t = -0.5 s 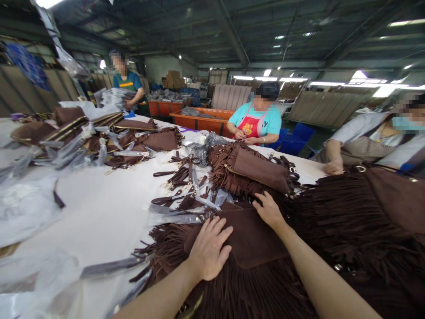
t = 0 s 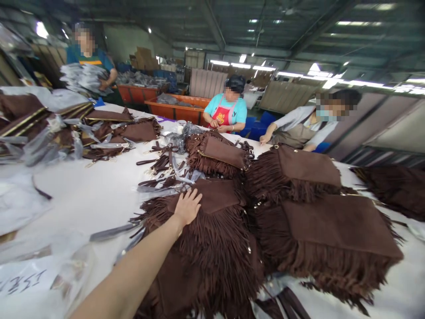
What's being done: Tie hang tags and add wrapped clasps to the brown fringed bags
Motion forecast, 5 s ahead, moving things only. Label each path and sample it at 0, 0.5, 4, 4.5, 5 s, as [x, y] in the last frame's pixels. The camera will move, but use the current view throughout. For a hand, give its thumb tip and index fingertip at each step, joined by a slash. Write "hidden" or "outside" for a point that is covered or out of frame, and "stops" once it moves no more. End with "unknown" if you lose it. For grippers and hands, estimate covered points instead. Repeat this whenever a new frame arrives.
left hand: [200, 205]/[202, 196] outside/[170, 306] unknown

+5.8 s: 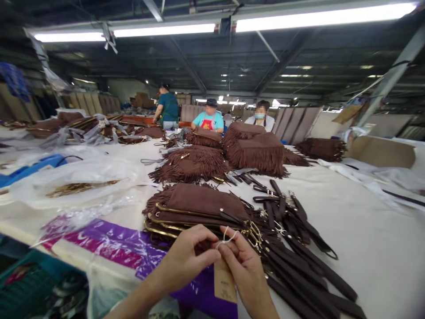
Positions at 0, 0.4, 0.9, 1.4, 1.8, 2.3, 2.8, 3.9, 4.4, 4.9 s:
brown fringed bag with wrist strap: [203, 202] [203, 202] [203, 202] [203, 202] [203, 202] [201, 198] [208, 218] [206, 226] stops
kraft paper hang tag with string: [224, 281] [235, 306] [260, 302] [286, 298] [307, 295] [273, 263] hidden hidden hidden hidden
left hand: [217, 249]/[220, 250] [223, 257]/[222, 263] [207, 239]/[204, 249] [242, 238]/[247, 244] [238, 211]/[235, 216] [233, 203]/[233, 210] [226, 300]/[231, 307] [235, 278]/[235, 288] [231, 281]/[220, 311] [229, 282]/[220, 315]
right hand: [220, 242]/[219, 229] [223, 265]/[220, 239] unknown

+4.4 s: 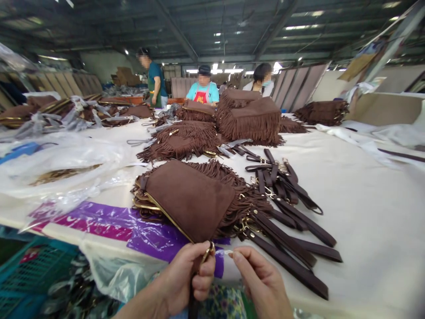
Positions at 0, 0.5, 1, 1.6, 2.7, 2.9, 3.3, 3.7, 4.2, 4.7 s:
left hand: [214, 244]/[204, 268] [211, 245]/[203, 271] [210, 246]/[203, 272] [208, 246]/[202, 271] [209, 246]/[209, 286] [205, 264]/[206, 264] [227, 269]/[216, 284] [214, 277]/[208, 297] [202, 254]/[206, 260] [209, 254]/[200, 254]
right hand: [235, 252]/[230, 264] [221, 248]/[217, 260] [221, 247]/[218, 261] [220, 246]/[216, 259] [226, 251]/[220, 263] [230, 254]/[227, 268] [224, 272]/[219, 285] [216, 283]/[214, 292] [233, 265]/[231, 276] [229, 253]/[224, 261]

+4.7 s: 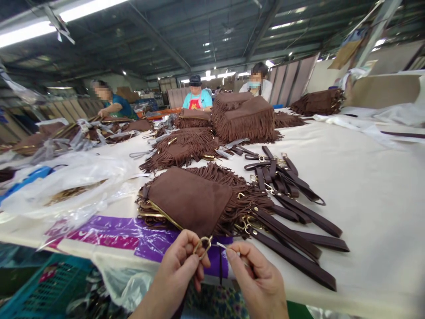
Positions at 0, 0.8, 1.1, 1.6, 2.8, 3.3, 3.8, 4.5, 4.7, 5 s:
brown fringed bag with wrist strap: [191, 199] [190, 199] [189, 199] [189, 200] [183, 192] [185, 193] [182, 193] stops
kraft paper hang tag with string: hidden hidden hidden hidden [217, 259] [221, 266] [208, 271] [204, 251] [215, 223] [202, 216]
left hand: [208, 254]/[202, 254] [207, 254]/[202, 256] [207, 255]/[202, 256] [201, 266]/[210, 266] [205, 208]/[206, 219] [212, 228]/[209, 245] [205, 221]/[203, 233] [188, 214]/[186, 223] [187, 215]/[185, 225] [182, 225]/[185, 224]
right hand: [228, 251]/[226, 259] [222, 249]/[220, 260] [218, 249]/[216, 257] [214, 246]/[210, 256] [211, 224]/[211, 236] [214, 224]/[216, 240] [213, 238]/[211, 245] [208, 243]/[204, 229] [223, 222]/[226, 209] [213, 229]/[218, 212]

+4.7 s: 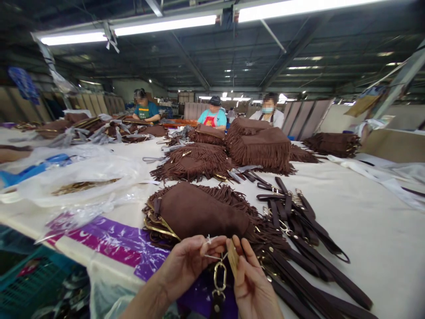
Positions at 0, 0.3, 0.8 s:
kraft paper hang tag with string: [232, 259] [220, 248] [226, 261]
left hand: [204, 242]/[201, 254] [200, 254]/[203, 254] [213, 277]/[218, 286]
right hand: [241, 259]/[243, 243] [232, 267]/[236, 246] [242, 273]/[233, 252]

